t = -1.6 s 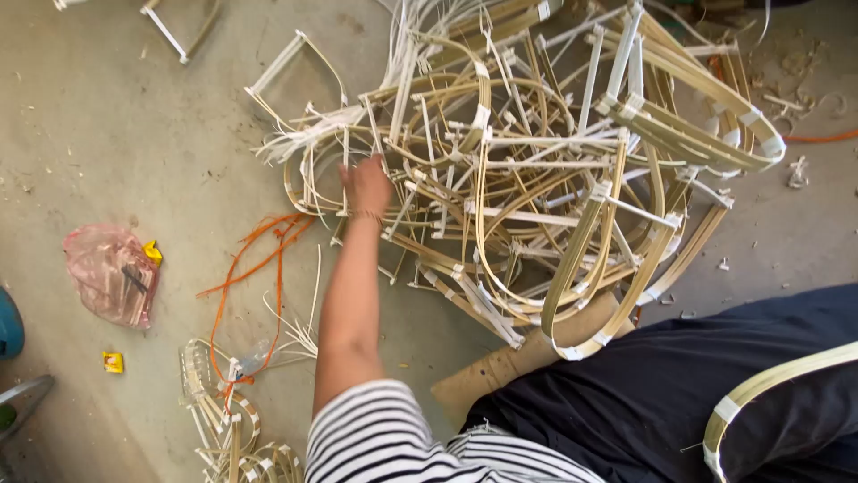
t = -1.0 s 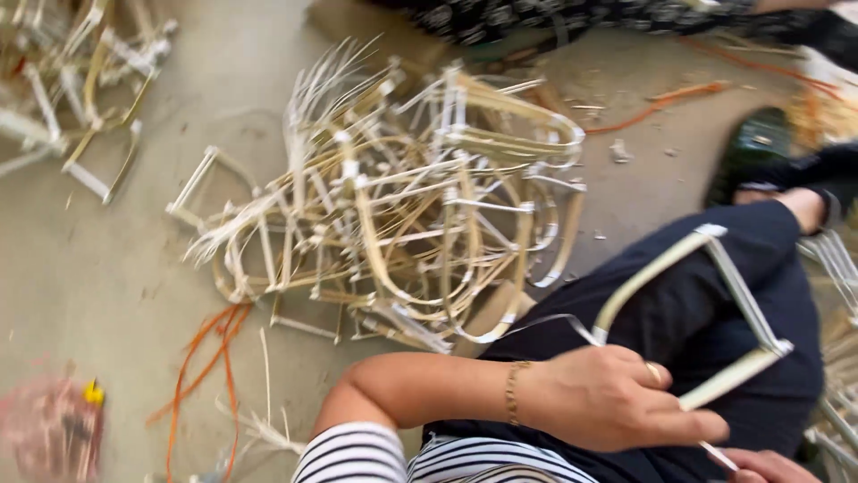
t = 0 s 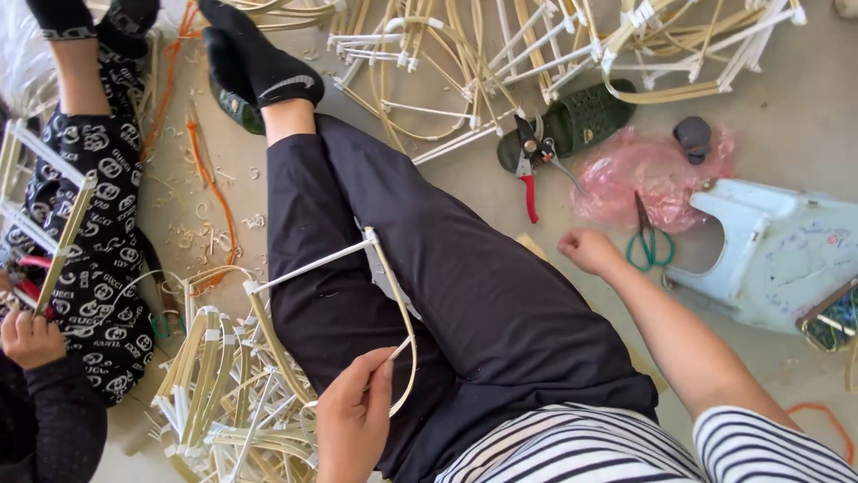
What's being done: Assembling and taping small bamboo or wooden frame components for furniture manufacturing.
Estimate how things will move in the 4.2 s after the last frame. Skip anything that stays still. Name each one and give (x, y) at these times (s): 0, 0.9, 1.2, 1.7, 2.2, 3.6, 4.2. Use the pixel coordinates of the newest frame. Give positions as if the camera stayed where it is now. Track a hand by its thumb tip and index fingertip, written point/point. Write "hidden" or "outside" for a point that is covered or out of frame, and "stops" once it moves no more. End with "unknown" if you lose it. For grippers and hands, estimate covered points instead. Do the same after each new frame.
U-shaped bamboo frame with white crossbar: (335, 322) (335, 322) (335, 322) (335, 322) (335, 322) (309, 284) (356, 296)
thin white binding strip: (399, 349) (325, 377) (318, 386) (318, 393) (318, 404) hidden (379, 174)
green-handled scissors: (648, 237) (579, 283) (495, 332) (492, 334) (586, 205) (511, 239) (511, 239)
left hand: (386, 365)/(389, 354) (408, 317)/(417, 313) (408, 329)/(414, 324) (410, 335)/(417, 328) (406, 344)/(405, 336) (349, 363)/(342, 363) (329, 340)/(319, 322)
right hand: (565, 242)/(568, 239) (559, 297)/(549, 264) (504, 364)/(487, 321) (499, 363)/(480, 316) (585, 211)/(581, 179) (569, 109)/(555, 129) (358, 224)/(351, 213)

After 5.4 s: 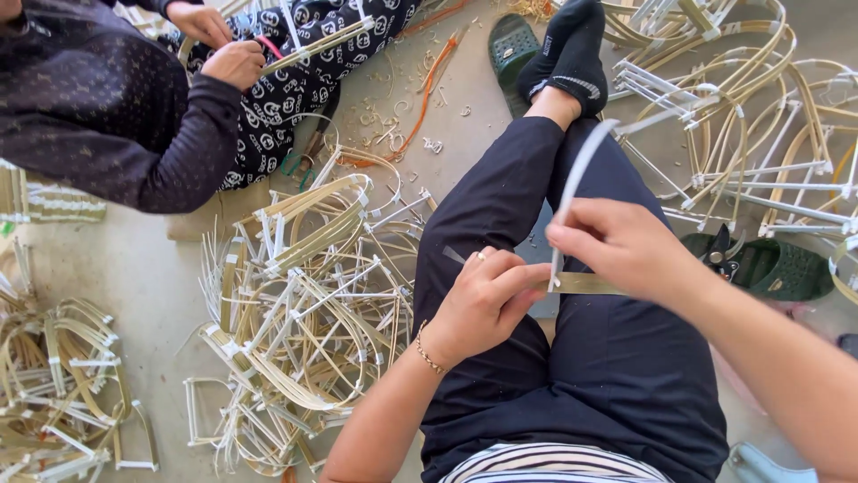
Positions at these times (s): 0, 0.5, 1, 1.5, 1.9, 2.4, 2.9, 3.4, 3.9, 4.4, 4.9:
thin white binding strip: (579, 168) (554, 193) (584, 127) (592, 392) (586, 418) (619, 228) (618, 187) (608, 232) (548, 266) (640, 173) (608, 226)
left hand: (538, 296)/(550, 271) (539, 302)/(543, 280) (548, 279)/(547, 270) (538, 285)/(551, 258) (540, 291)/(553, 266) (545, 310)/(547, 274) (535, 305)/(547, 281) (542, 297)/(547, 277) (552, 312)/(559, 276) (544, 304)/(554, 278) (548, 306)/(551, 281)
right hand: (558, 234)/(561, 238) (557, 270)/(569, 294) (560, 291)/(554, 289) (552, 335)/(562, 321) (558, 339)/(568, 322) (541, 232)/(555, 255) (650, 131)/(657, 155) (550, 335)/(554, 327) (557, 238)/(557, 258) (634, 195)/(634, 208) (563, 325)/(554, 331)

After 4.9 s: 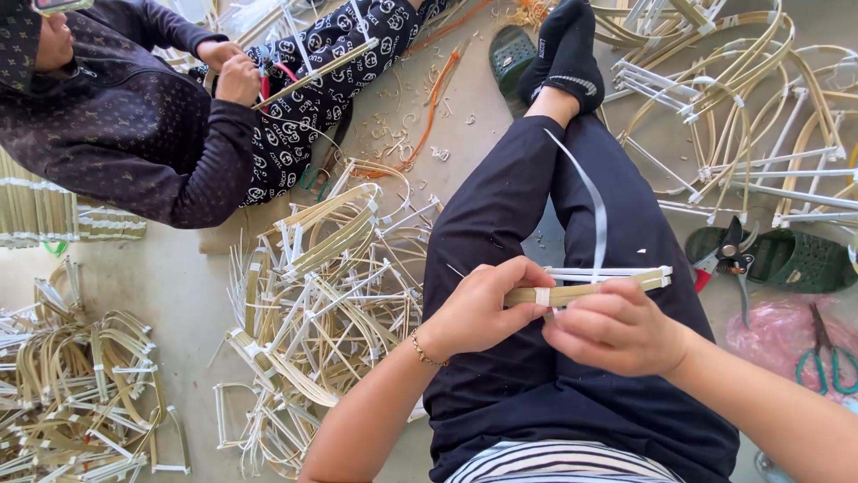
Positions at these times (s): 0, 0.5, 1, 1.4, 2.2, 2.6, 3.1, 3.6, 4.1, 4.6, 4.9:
U-shaped bamboo frame with white crossbar: (582, 286) (578, 277) (584, 278) (576, 281) (592, 248) (502, 219) (588, 226) (606, 228) (597, 228) (589, 225) (575, 223)
thin white binding strip: (599, 228) (595, 421) (595, 404) (618, 223) (568, 194) (639, 244) (573, 176) (589, 200) (583, 209) (586, 214) (586, 231)
left hand: (544, 306)/(546, 283) (534, 291)/(538, 272) (539, 306)/(540, 286) (541, 318)/(548, 287) (474, 237)/(486, 225) (491, 265)/(507, 266) (497, 263)/(522, 259) (500, 265)/(526, 267) (501, 263)/(521, 270) stops
right hand: (561, 326)/(550, 331) (548, 394)/(548, 363) (553, 345)/(561, 328) (547, 245)/(556, 260) (652, 176)/(644, 174) (742, 268)/(738, 267) (602, 218)/(597, 210) (522, 235)/(527, 222) (511, 258)/(513, 246) stops

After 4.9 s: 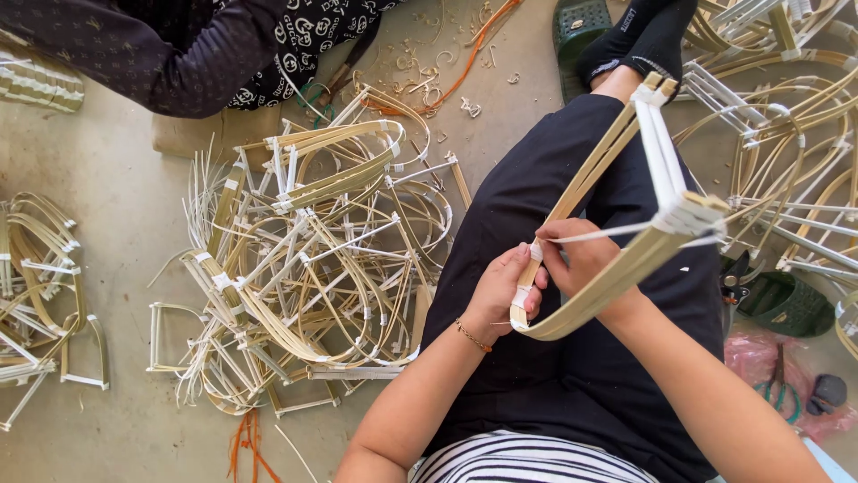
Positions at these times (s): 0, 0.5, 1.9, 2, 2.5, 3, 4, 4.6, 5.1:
U-shaped bamboo frame with white crossbar: (614, 221) (575, 210) (565, 222) (580, 225) (620, 233) (515, 159) (538, 158) (562, 182) (566, 151)
thin white binding strip: (637, 231) (665, 232) (671, 246) (669, 248) (640, 309) (621, 163) (591, 396) (601, 281) (633, 327)
left hand: (522, 244)/(539, 259) (520, 244)/(541, 251) (511, 235)/(538, 246) (503, 229)/(538, 247) (507, 229)/(538, 255) (509, 223)/(530, 219) (549, 220)/(566, 224) (563, 230)/(577, 235) (599, 230)/(610, 238)
right hand: (542, 242)/(547, 232) (541, 244)/(546, 232) (544, 241)/(540, 229) (544, 233)/(543, 223) (534, 254)/(545, 251) (557, 329)/(560, 325) (626, 356)/(630, 329) (642, 296)/(628, 312) (721, 398)/(697, 412)

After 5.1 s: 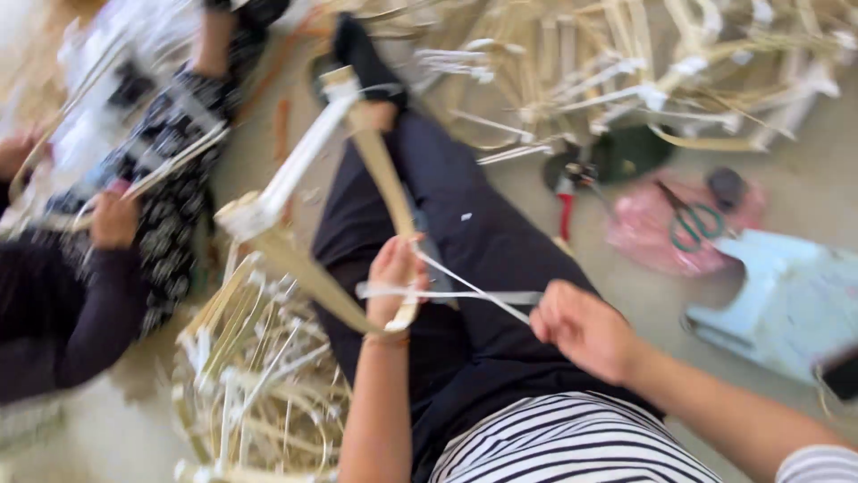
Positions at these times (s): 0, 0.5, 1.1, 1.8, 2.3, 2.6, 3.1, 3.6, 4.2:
U-shaped bamboo frame with white crossbar: (328, 215) (321, 234) (366, 254) (378, 255) (370, 270) (398, 195) (399, 225) (389, 283) (404, 273)
thin white binding strip: (476, 293) (499, 219) (515, 186) (479, 239) hidden hidden hidden hidden hidden
green-handled scissors: (689, 219) (685, 216) (701, 215) (549, 259) (562, 265) (628, 214) (632, 189) stops
left hand: (404, 242)/(420, 240) (428, 247)/(435, 236) (463, 217)/(472, 219) (453, 225)/(463, 227) (446, 239)/(457, 236) (404, 260)/(398, 239) (412, 265)/(409, 246) (310, 255)/(271, 244) (308, 268)/(281, 257)
right hand: (568, 295)/(567, 317) (675, 233)/(691, 206) (687, 227)/(711, 198) (531, 276)/(525, 243) (532, 265)/(531, 241) (629, 240)/(631, 200) (458, 256)/(439, 219) (485, 322)/(470, 296) (498, 294)/(480, 266)

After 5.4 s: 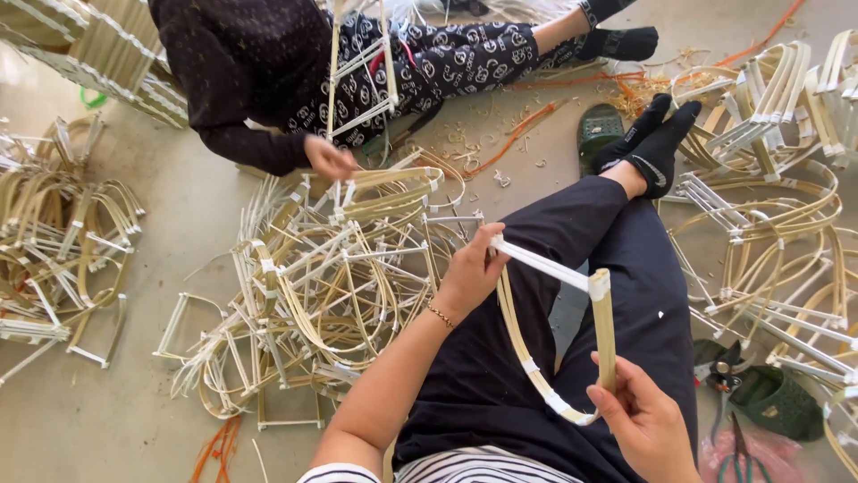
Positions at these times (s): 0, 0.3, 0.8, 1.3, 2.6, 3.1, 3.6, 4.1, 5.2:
U-shaped bamboo frame with white crossbar: (556, 322) (555, 324) (612, 328) (621, 344) (572, 281) (567, 296) (575, 307) (590, 279) (597, 290)
small dark gray pad: outside outside outside outside outside outside outside (799, 368) (598, 258)
left hand: (505, 254)/(499, 227) (498, 248)/(496, 229) (537, 320)/(540, 270) (584, 387)/(586, 312) (564, 357)/(574, 352) (552, 360)/(562, 354) (549, 348)/(556, 343) (544, 316)/(557, 311) (541, 333)/(559, 314)
right hand: (593, 396)/(600, 359) (598, 382)/(603, 347) (663, 354)/(653, 328) (641, 346)/(626, 331) outside outside outside (752, 394)/(751, 378) (572, 283)/(608, 259)

